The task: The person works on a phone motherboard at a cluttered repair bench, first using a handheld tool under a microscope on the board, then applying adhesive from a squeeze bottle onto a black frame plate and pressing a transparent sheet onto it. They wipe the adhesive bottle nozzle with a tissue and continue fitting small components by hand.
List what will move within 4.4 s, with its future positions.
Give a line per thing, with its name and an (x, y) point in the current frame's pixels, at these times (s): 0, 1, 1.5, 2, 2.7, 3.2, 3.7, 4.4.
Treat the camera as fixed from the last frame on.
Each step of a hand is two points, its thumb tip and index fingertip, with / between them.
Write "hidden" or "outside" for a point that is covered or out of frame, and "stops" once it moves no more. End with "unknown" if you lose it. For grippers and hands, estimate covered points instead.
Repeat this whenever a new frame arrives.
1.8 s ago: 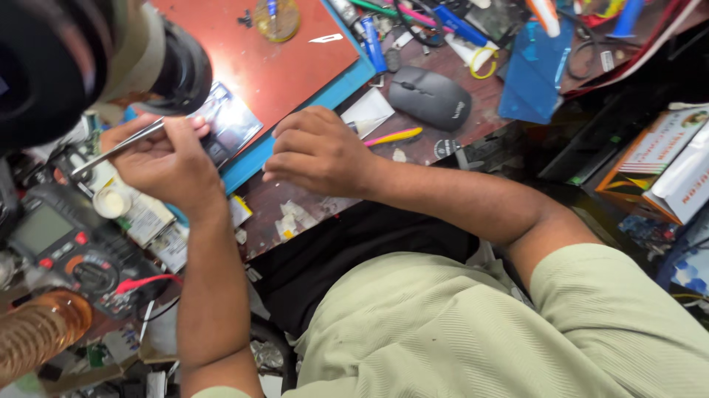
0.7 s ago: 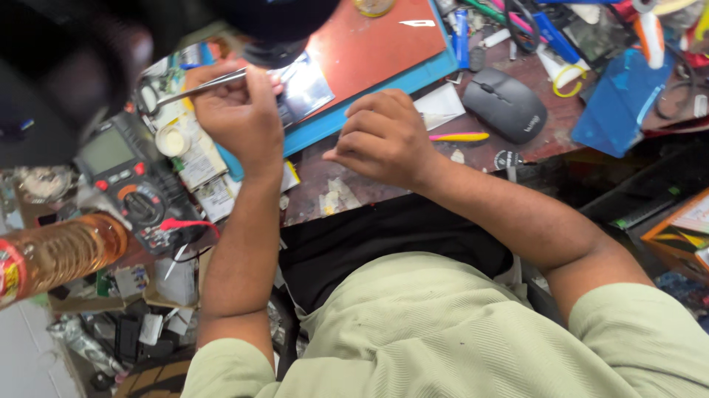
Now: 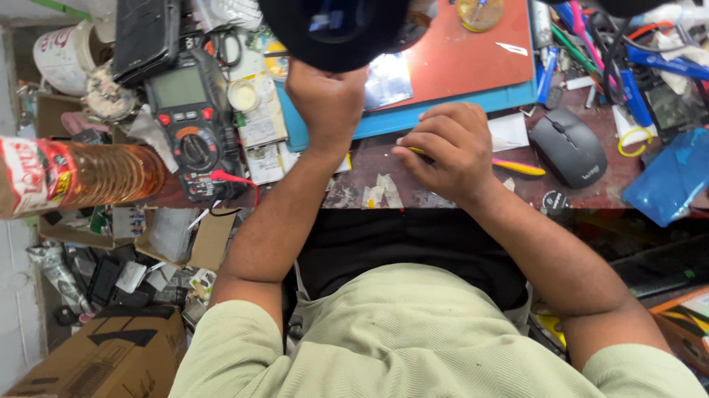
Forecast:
metal tweezers: (304, 51) (320, 48) (319, 49) (317, 49) (314, 49) (314, 48) (311, 47) (309, 45)
left hand: (359, 49)/(343, 49) (363, 41)/(343, 37) (363, 43)/(342, 38) (361, 43)/(342, 38) stops

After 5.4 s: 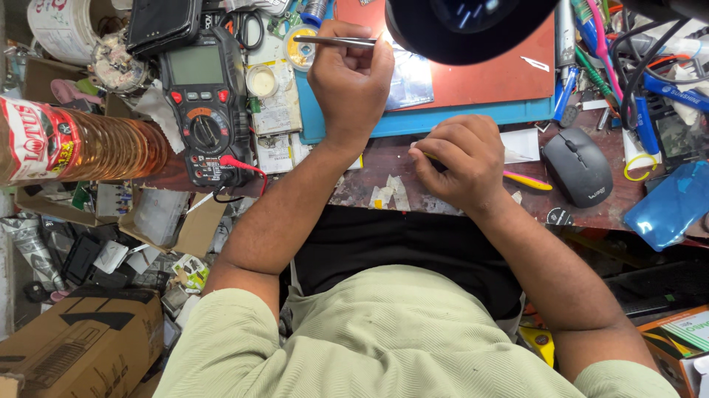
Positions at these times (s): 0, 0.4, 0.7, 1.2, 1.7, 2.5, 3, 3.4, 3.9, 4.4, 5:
left hand: (384, 40)/(366, 33) (382, 41)/(366, 34) (383, 40)/(367, 33) (384, 39)/(366, 33) (385, 40)/(367, 33) (381, 35)/(362, 37) (387, 55)/(353, 19) (384, 68)/(345, 34) (379, 61)/(374, 31) (370, 42)/(367, 42) (361, 44)/(348, 31)

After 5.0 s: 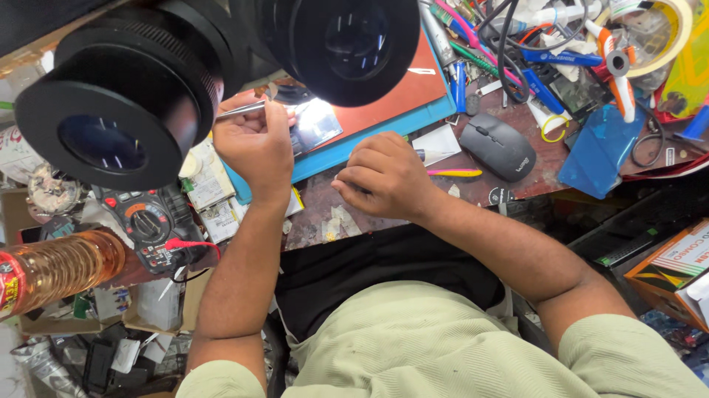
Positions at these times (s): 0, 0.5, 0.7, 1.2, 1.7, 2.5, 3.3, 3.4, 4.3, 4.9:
metal tweezers: (238, 111) (253, 106) (256, 105) (260, 104) stops
left hand: (272, 101)/(255, 94) (276, 98)/(263, 96) (276, 96)/(266, 93) (277, 96)/(264, 89) (277, 96)/(245, 82) (276, 95)/(264, 92) (279, 94)/(266, 89) (279, 94)/(266, 89) (279, 92)/(263, 86) (278, 92)/(254, 80)
right hand: (335, 183)/(347, 181) (337, 184)/(346, 182) (337, 183)/(346, 181) (338, 184)/(347, 181) (338, 183)/(348, 182) (338, 184)/(347, 181) (339, 182)/(349, 180) (340, 182)/(349, 180) (338, 181)/(347, 177) (330, 185)/(319, 149)

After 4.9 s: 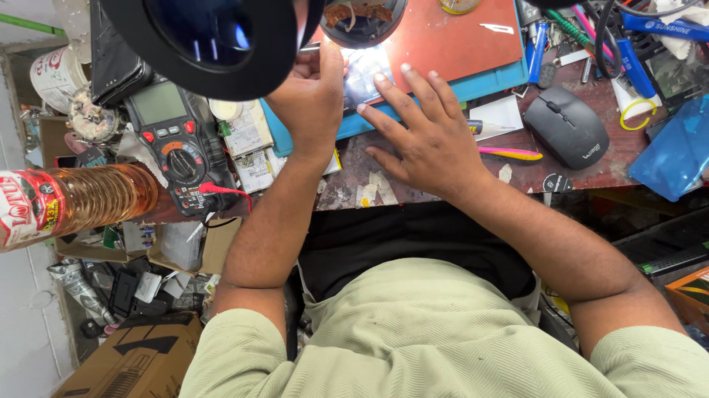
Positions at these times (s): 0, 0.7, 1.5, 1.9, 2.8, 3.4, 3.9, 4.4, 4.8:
metal tweezers: (310, 48) (310, 49) (241, 46) (194, 44) (288, 30) (288, 30) hidden hidden hidden
black metal stencil plate: (364, 77) (364, 77) (364, 77) (364, 77) (364, 77) (370, 102) (353, 283) (331, 299) (365, 283)
left hand: (328, 39)/(304, 22) (328, 40)/(305, 24) (316, 39)/(315, 37) (263, 17)/(231, 9) (291, 70)/(279, 61) (374, 139)/(364, 76) (302, 266)/(400, 222) (309, 304)/(415, 220) (330, 290)/(425, 244)
right hand: (370, 150)/(364, 108) (370, 149)/(360, 105) (374, 148)/(366, 103) (374, 145)/(366, 101) (392, 132)/(395, 117) (417, 124)/(418, 116) (502, 141)/(491, 128) (460, 228)/(459, 238) (460, 232)/(446, 253)

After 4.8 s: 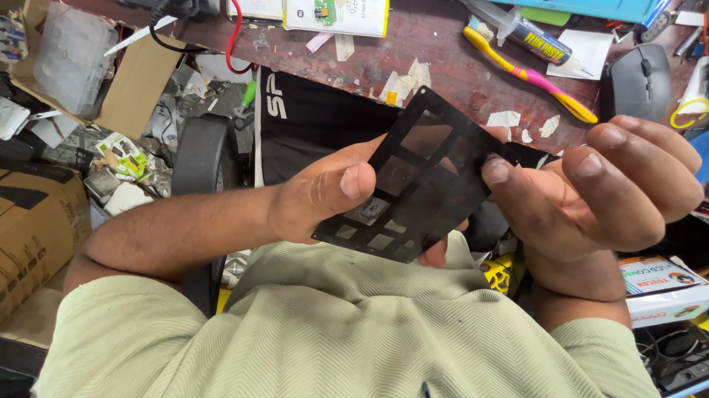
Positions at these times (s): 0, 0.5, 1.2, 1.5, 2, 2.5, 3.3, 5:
black metal stencil plate: (412, 177) (432, 140) (421, 139) (412, 149) (403, 130) (389, 128) (403, 153) (382, 103)
left hand: (353, 172)/(455, 160) (433, 228)/(433, 66) (421, 142)/(410, 55) (419, 136)/(417, 98) (409, 122)/(401, 103) (340, 100)/(330, 101) (386, 115)/(405, 111) (353, 61)/(357, 64)
right hand: (494, 161)/(490, 177) (554, 121)/(609, 45) (476, 119)/(540, 27) (455, 131)/(524, 39) (435, 148)/(494, 53) (381, 135)/(417, 57) (431, 131)/(455, 49) outside

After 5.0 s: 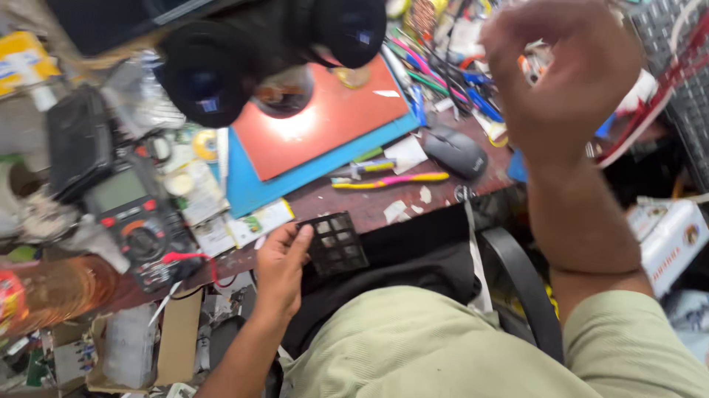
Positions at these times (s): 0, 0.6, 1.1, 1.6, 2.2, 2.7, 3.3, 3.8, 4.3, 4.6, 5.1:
black metal stencil plate: (333, 243) (339, 231) (368, 241) (370, 241) (372, 247) (373, 245) (372, 248) (384, 264) (409, 282) (402, 281) (426, 287)
white squeeze bottle with red cap: hidden hidden (374, 235) (358, 234) (359, 238) (377, 225) (388, 207) (371, 217) stops
left hand: (305, 231)/(309, 230) (318, 225)/(319, 222) (348, 238)/(347, 226) (352, 238)/(350, 224) (355, 241)/(354, 227) (355, 239)/(353, 227) (350, 243)/(349, 232) (364, 263)/(361, 249) (375, 276)/(376, 270) (377, 285)/(373, 271) (392, 333)/(388, 315)

